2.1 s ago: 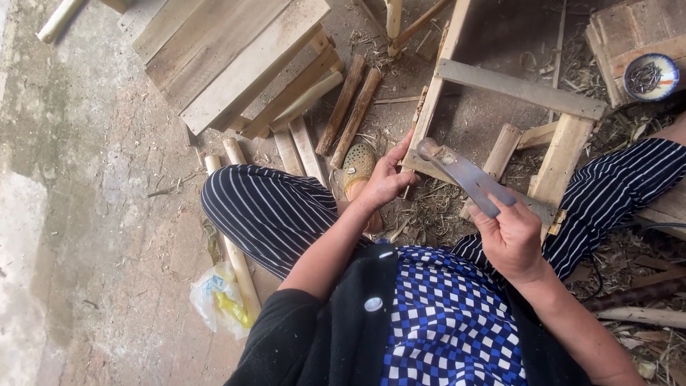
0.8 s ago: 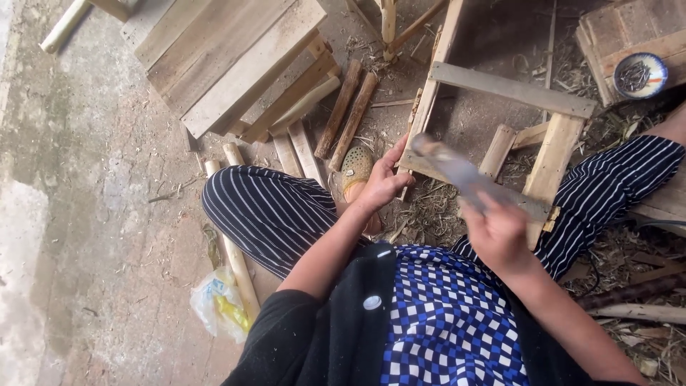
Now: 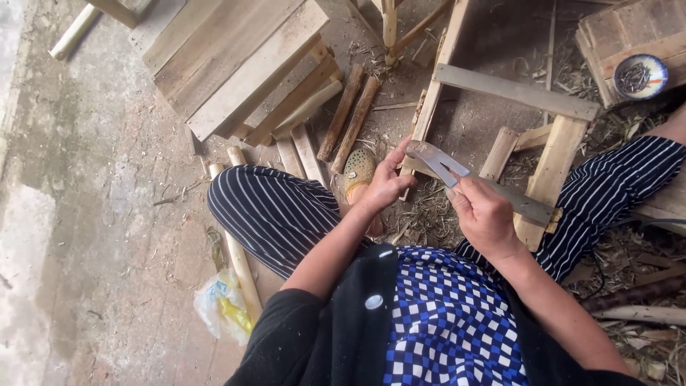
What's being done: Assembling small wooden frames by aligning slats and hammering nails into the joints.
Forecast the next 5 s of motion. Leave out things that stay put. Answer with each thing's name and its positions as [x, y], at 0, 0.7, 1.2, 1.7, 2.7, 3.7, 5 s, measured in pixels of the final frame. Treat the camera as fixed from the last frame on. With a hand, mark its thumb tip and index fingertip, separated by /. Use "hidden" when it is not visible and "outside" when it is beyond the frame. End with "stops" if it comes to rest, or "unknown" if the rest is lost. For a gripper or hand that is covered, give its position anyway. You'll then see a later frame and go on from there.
claw hammer: [442, 165] [449, 170] [437, 165] [444, 158] [492, 149] [441, 158] [614, 258]
left hand: [415, 188]/[412, 137] [414, 186]/[412, 136] [413, 186]/[412, 140] [412, 186]/[411, 138] [410, 186]/[413, 140] [409, 180]/[412, 138] [410, 146]/[401, 129]
right hand: [456, 187]/[451, 188] [457, 191]/[454, 174] [444, 190]/[447, 181] [453, 184]/[454, 178] [486, 183]/[481, 172] [452, 179]/[448, 172] [596, 263]/[599, 263]

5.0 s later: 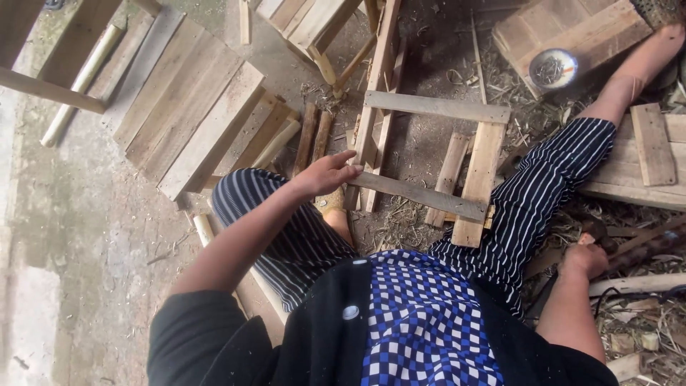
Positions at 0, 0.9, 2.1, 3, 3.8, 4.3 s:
claw hammer: [591, 236] [560, 252] [560, 252] [560, 252] hidden hidden
partly built wooden slat frame: [423, 145] [417, 154] [423, 150] [394, 142] [384, 126] [389, 127]
left hand: [360, 169]/[354, 154] [375, 132]/[367, 122] [371, 124]/[368, 116] [351, 185]/[354, 164] [325, 70]/[324, 62] [341, 45]/[344, 34]
right hand: [579, 245]/[583, 244] [541, 323]/[534, 326] [492, 146]/[541, 97] [453, 198]/[480, 170] [473, 110]/[500, 67] [469, 87]/[487, 81]

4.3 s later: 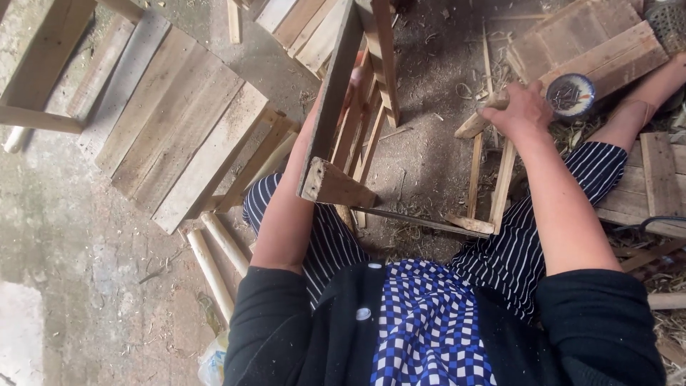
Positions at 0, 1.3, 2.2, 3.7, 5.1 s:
left hand: [359, 85]/[358, 65] [382, 103]/[386, 114] [335, 97]/[364, 79] [318, 64]/[324, 56] [259, 97]/[278, 84]
right hand: [482, 109]/[500, 102] [509, 102]/[518, 101] [508, 105]/[521, 99] [511, 108]/[530, 101] [521, 192]/[546, 195]

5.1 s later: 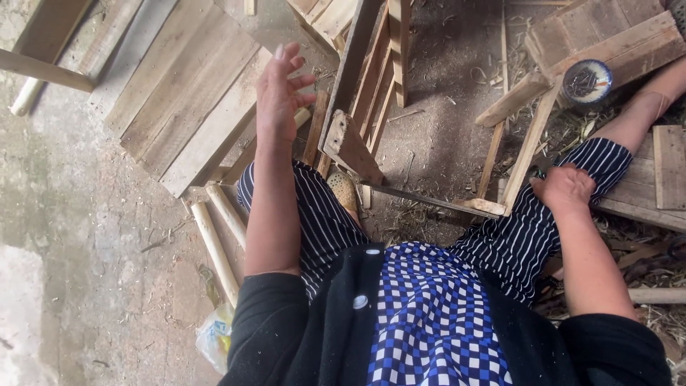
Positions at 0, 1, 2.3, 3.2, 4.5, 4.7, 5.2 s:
partly built wooden slat frame: [423, 139] [418, 123] [444, 112] [456, 115] [451, 118] [451, 111] [439, 127]
left hand: [281, 55]/[299, 46] [365, 7]/[376, 19] [378, 64]/[392, 61] [397, 168]/[391, 109] [390, 121]/[392, 117] [382, 102]/[390, 101] [372, 105]/[382, 103]
right hand: [531, 181]/[557, 186] [548, 68]/[539, 81] [556, 61]/[579, 36] [514, 120]/[548, 92] [531, 130]/[551, 95] [531, 137]/[554, 104] [483, 191]/[486, 169]

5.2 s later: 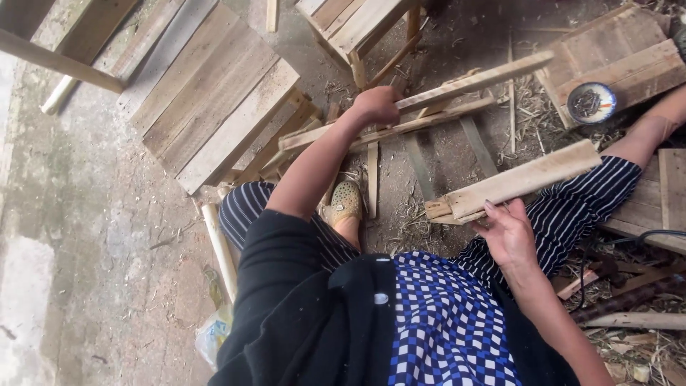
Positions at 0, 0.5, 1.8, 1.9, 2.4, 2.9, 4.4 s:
partly built wooden slat frame: [450, 145] [467, 136] [459, 152] [456, 152] [464, 147] [455, 153] [453, 155]
left hand: [386, 120]/[395, 119] [419, 84]/[427, 92] [409, 91]/[423, 78] [408, 96]/[427, 75] [408, 151]/[408, 147] [426, 200]/[422, 194] [436, 215]/[429, 216]
right hand: [490, 209]/[494, 189] [471, 221]/[479, 196] [426, 238]/[423, 218] [425, 243]/[424, 220] [546, 198]/[554, 190] [497, 141]/[517, 105] [486, 122]/[497, 115]

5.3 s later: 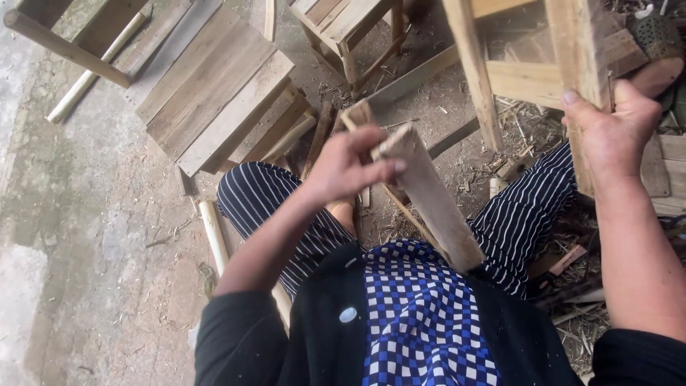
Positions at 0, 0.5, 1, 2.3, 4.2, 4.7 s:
partly built wooden slat frame: [472, 123] [457, 137] [452, 145] [444, 153] stops
left hand: [402, 169]/[392, 153] [399, 81]/[395, 94] [391, 101]/[389, 102] [409, 158]/[381, 146] [310, 203]/[310, 205] [361, 194]/[363, 179]
right hand: [571, 96]/[578, 90] [545, 110]/[539, 114] [517, 133]/[520, 129] [484, 163]/[504, 153] unknown

